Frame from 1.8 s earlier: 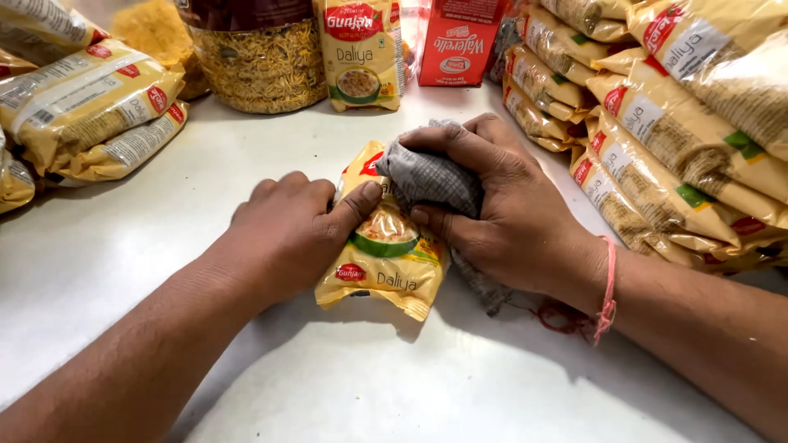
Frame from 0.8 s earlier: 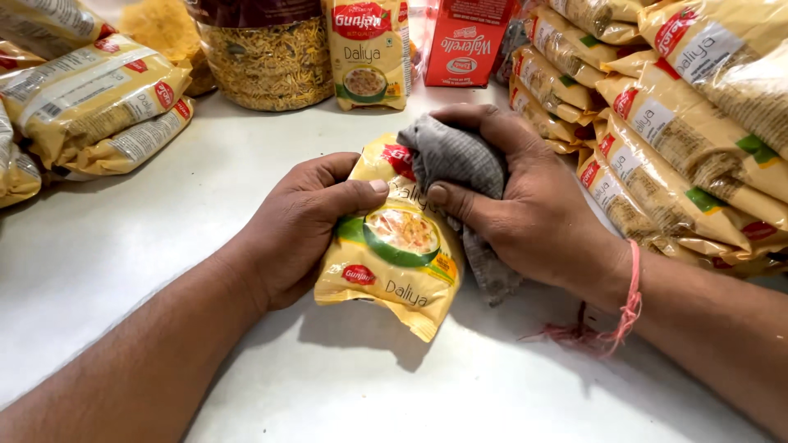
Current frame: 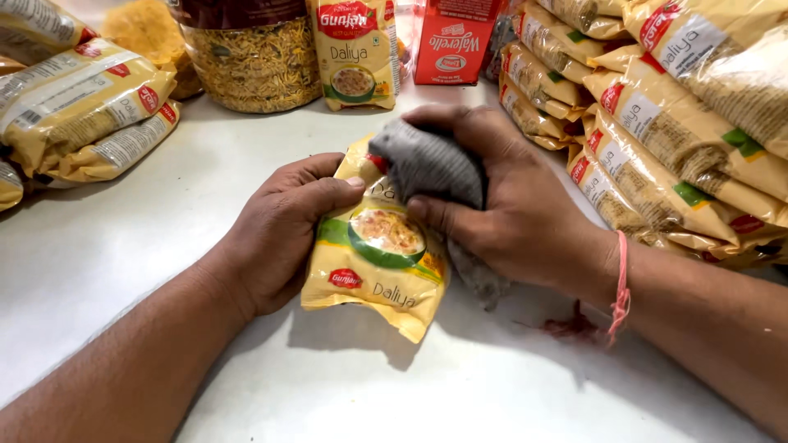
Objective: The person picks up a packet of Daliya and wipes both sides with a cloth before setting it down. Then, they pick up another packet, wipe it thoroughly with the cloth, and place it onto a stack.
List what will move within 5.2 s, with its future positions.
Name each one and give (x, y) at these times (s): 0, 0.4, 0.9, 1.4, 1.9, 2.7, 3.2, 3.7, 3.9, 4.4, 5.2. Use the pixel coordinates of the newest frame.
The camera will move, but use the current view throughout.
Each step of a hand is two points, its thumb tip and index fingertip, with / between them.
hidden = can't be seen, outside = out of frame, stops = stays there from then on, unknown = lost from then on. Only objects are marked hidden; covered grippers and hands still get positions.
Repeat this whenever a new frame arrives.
yellow Daliya packet: (379, 234) (371, 241) (376, 240) (368, 234) (369, 248) (375, 244) (377, 235) (380, 242) (383, 234) (379, 238) (373, 241)
grey checked cloth: (435, 175) (402, 209) (416, 183) (375, 254) (386, 222) (413, 185) (445, 165) (404, 194) (445, 166) (418, 176) (390, 205)
right hand: (404, 235)/(395, 143) (395, 282)/(356, 196) (402, 246)/(373, 151) (384, 307)/(335, 217) (382, 288)/(346, 201) (403, 242)/(379, 152) (411, 201)/(411, 118) (403, 241)/(384, 149) (412, 206)/(408, 124) (405, 212)/(405, 125) (393, 247)/(374, 149)

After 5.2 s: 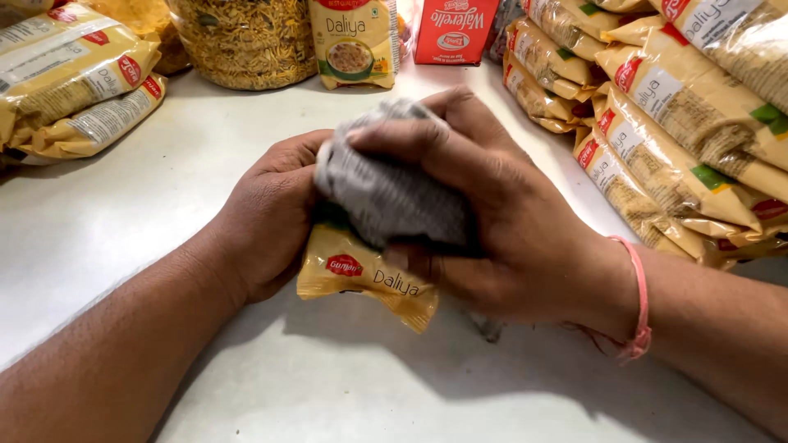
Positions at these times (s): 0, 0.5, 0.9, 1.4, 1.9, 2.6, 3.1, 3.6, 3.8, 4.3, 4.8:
yellow Daliya packet: (373, 226) (372, 229) (373, 230) (375, 231) (383, 221) (374, 229) (368, 231) (372, 217) (382, 221) (374, 228) (387, 263)
grey checked cloth: (394, 185) (399, 185) (398, 189) (413, 174) (437, 158) (403, 180) (388, 196) (365, 242) (432, 156) (398, 182) (423, 148)
left hand: (356, 165)/(389, 156) (357, 163)/(390, 156) (354, 163)/(387, 155) (356, 167)/(388, 158) (357, 166)/(386, 158) (353, 165)/(385, 154) (355, 161)/(383, 157) (353, 167)/(384, 159) (358, 168)/(389, 159) (355, 167)/(385, 161) (373, 194)/(406, 170)
right hand: (396, 231)/(378, 122) (400, 243)/(372, 135) (399, 235)/(380, 133) (401, 234)/(381, 128) (405, 205)/(401, 101) (388, 262)/(355, 144) (391, 255)/(359, 138) (380, 305)/(324, 206) (402, 216)/(389, 109) (396, 231)/(381, 115) (400, 204)/(395, 95)

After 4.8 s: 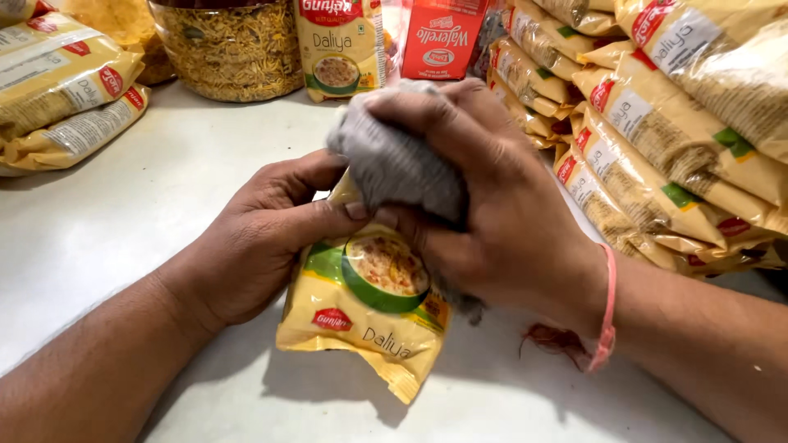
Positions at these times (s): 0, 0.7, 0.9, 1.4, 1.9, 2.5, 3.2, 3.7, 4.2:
yellow Daliya packet: (369, 273) (322, 315) (291, 245) (336, 313) (345, 218) (323, 195) (325, 205) (303, 181) (318, 200)
grey checked cloth: (404, 160) (421, 187) (429, 188) (434, 153) (502, 203) (356, 186) (387, 161) (345, 212) (385, 156)
left hand: (355, 205)/(389, 181) (296, 254)/(362, 230) (256, 191)/(294, 167) (309, 244)/(298, 237) (314, 166)/(350, 121) (286, 84)/(380, 90) (282, 92)/(391, 120) (242, 100)/(365, 117) (249, 111)/(370, 126)
right hand: (382, 215)/(374, 109) (396, 241)/(383, 133) (397, 214)/(387, 132) (418, 169)/(410, 117) (495, 88)/(416, 116) (385, 240)/(393, 67) (385, 214)/(389, 67) (353, 278)/(339, 135) (374, 252)/(352, 127)

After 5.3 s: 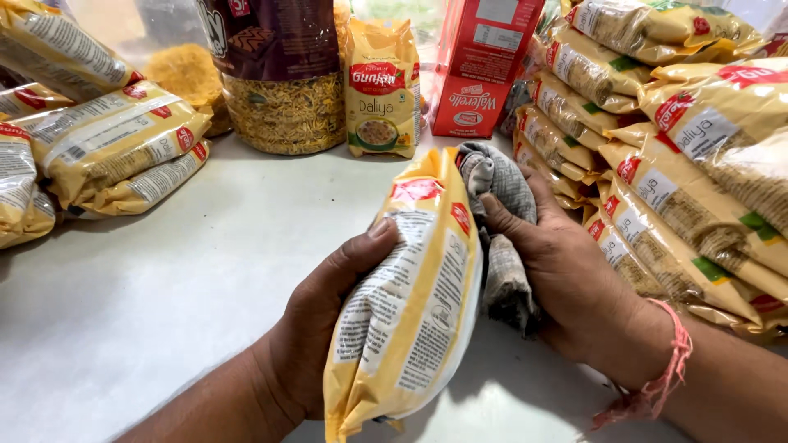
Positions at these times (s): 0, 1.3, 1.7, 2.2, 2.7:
yellow Daliya packet: (409, 295) (439, 252) (422, 258) (449, 256) outside
grey checked cloth: (501, 228) (424, 391) (424, 391) hidden hidden
left hand: (386, 228)/(455, 264) (398, 212)/(382, 211) (358, 209)/(349, 250) (357, 212)/(354, 227) (364, 222)/(356, 207)
right hand: (486, 196)/(475, 160) (460, 246)/(476, 171) (429, 330)/(430, 196) (465, 321)/(443, 218) outside

